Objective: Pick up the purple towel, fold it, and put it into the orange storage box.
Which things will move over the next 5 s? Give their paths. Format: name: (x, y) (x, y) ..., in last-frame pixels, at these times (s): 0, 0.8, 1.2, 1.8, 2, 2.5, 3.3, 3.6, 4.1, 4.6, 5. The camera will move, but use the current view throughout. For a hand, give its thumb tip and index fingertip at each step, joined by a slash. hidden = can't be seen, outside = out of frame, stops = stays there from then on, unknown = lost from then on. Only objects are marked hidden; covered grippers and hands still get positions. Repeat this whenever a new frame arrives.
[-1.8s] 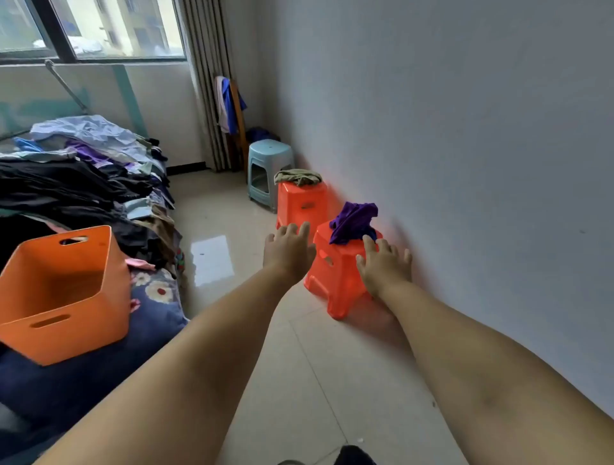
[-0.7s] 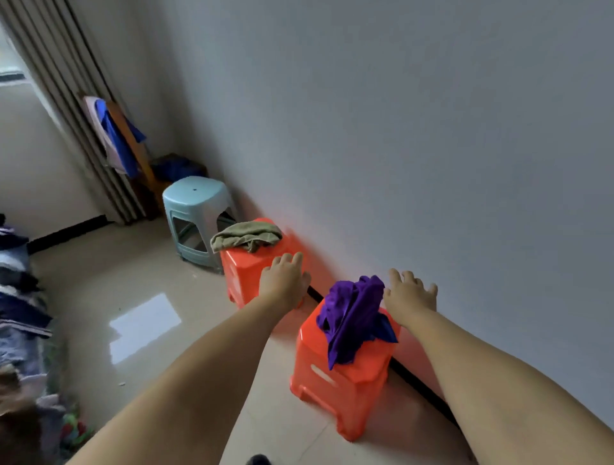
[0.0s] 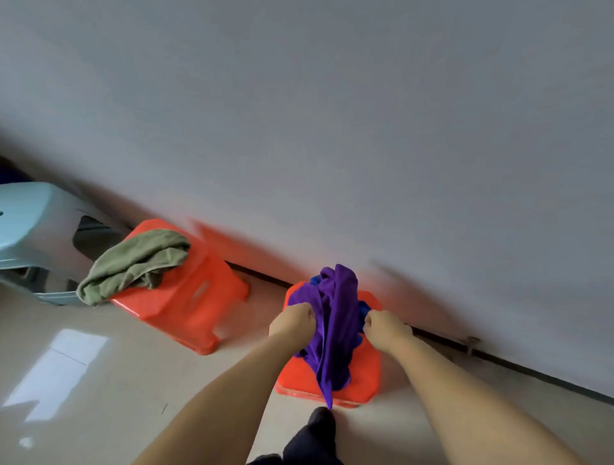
purple towel: (331, 321) (330, 321) (315, 297) (235, 227) (240, 217) (288, 209) (310, 187) (297, 154) (277, 176) (263, 152) (274, 153)
left hand: (307, 313)/(309, 321) (288, 319)/(298, 313) (249, 267)/(258, 259) (258, 113)/(272, 133) (224, 90)/(226, 109) (201, 150)/(199, 151) (183, 108)/(191, 110) (171, 50)/(176, 54) (152, 19)/(148, 19) (125, 19)/(123, 12) (142, 44)/(136, 39)
right hand: (370, 324)/(365, 328) (363, 318)/(362, 316) (365, 300)/(359, 294) (277, 272)/(281, 273) (287, 245)/(273, 247) (401, 164)/(396, 165) (468, 77)/(464, 55) (486, 65)/(470, 71) (459, 98)/(439, 117) (436, 116)/(445, 88) (448, 131)/(445, 114)

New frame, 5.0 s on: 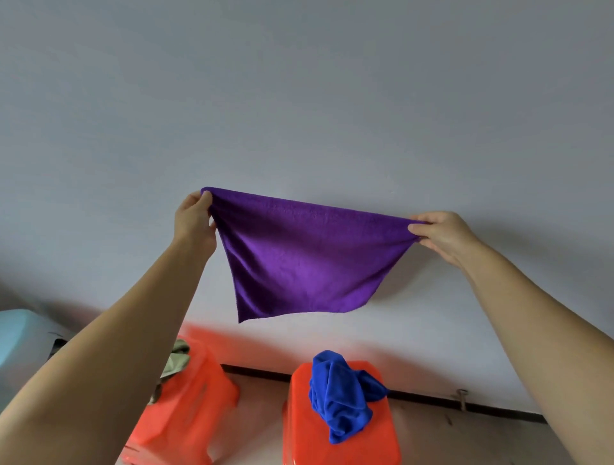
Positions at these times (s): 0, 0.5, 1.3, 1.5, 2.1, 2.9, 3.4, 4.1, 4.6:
purple towel: (305, 255) (340, 290) (342, 365) (338, 392) (338, 394) (337, 378) (335, 389) (339, 375) (352, 350)
left hand: (211, 197)/(213, 197) (248, 237)/(249, 235) (263, 373)/(268, 368) (266, 412)/(271, 406) (281, 356)/(283, 355) (277, 355)/(282, 355) (290, 402)/(285, 414) (293, 377)/(291, 381) (318, 350)/(318, 350)
right hand: (409, 230)/(405, 221) (431, 237)/(432, 237) (425, 366)/(432, 369) (425, 412)/(427, 412) (390, 369)/(391, 373) (396, 364)/(393, 367) (382, 410)/(380, 415) (392, 389)/(393, 380) (418, 373)/(417, 363)

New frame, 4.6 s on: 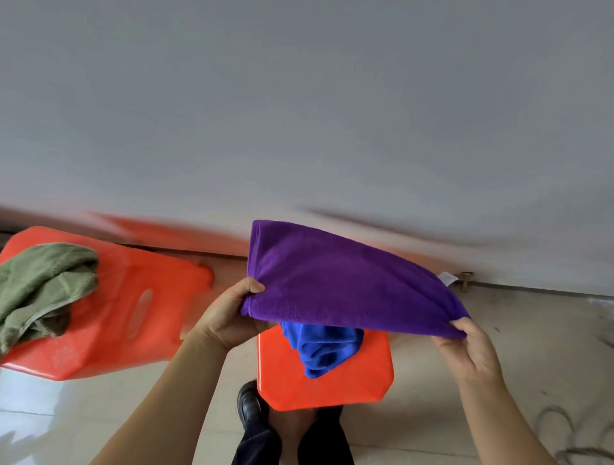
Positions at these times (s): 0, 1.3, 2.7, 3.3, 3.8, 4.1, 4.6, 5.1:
purple towel: (341, 283) (323, 310) hidden hidden hidden outside outside hidden
left hand: (276, 297)/(282, 281) (314, 292)/(312, 293) unknown
right hand: (455, 327)/(445, 291) (372, 302)/(367, 302) unknown

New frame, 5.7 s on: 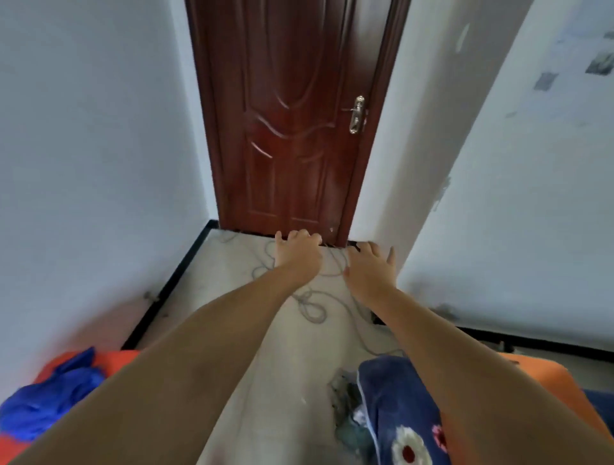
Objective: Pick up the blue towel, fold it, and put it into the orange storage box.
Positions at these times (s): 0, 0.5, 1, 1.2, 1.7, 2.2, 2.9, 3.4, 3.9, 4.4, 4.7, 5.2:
blue towel: (50, 398) (50, 398) (50, 398) (50, 398) (57, 395) (16, 369) outside outside outside outside outside outside
left hand: (313, 249)/(318, 242) outside/(7, 282) outside outside (27, 410)/(20, 415) outside outside outside outside outside outside outside
right hand: (349, 266)/(349, 249) (75, 288)/(82, 276) (31, 336)/(31, 332) (64, 346)/(65, 343) (77, 384)/(82, 386) (41, 332)/(30, 335) outside outside outside outside outside outside

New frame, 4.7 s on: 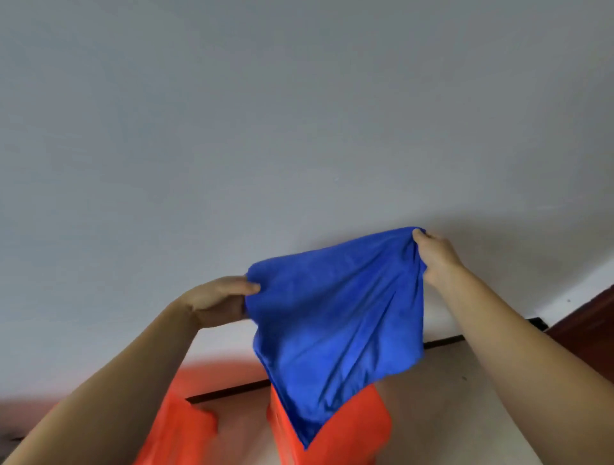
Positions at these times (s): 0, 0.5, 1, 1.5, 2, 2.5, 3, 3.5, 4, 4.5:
blue towel: (338, 321) (338, 320) (339, 293) (325, 308) (338, 329) (330, 322) (336, 322) (354, 320) (337, 324) (349, 303)
left hand: (268, 293)/(283, 293) (256, 267)/(261, 277) (235, 268)/(232, 252) (241, 273)/(256, 279) (241, 306)/(256, 307) (238, 279)/(250, 265) (234, 311)/(263, 316) (269, 334)/(294, 339) (250, 302)/(263, 307) (250, 274)/(260, 270)
right hand: (412, 231)/(402, 238) (423, 242)/(423, 249) (424, 220)/(420, 209) (425, 248)/(410, 249) (432, 267)/(420, 271) (425, 299)/(409, 292) (425, 269)/(422, 272) (442, 250)/(437, 255) (440, 254)/(445, 261) (441, 261)/(450, 271)

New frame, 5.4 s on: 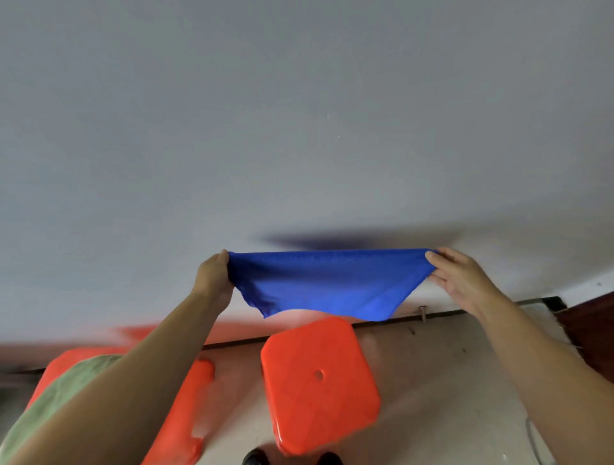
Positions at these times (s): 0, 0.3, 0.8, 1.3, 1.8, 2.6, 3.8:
blue towel: (328, 281) (327, 320) (319, 386) (320, 379) (324, 372) (288, 373) (395, 426)
left hand: (229, 256)/(238, 257) (235, 312)/(240, 318) (248, 383)/(251, 393) (262, 342)/(259, 353) (272, 364)/(268, 361) (275, 365)/(273, 366) (378, 394)/(386, 384)
right hand: (426, 254)/(423, 254) (411, 309)/(412, 313) (400, 394)/(397, 396) (370, 348)/(371, 362) (376, 355)/(374, 358) (304, 358)/(307, 344) (430, 451)/(428, 424)

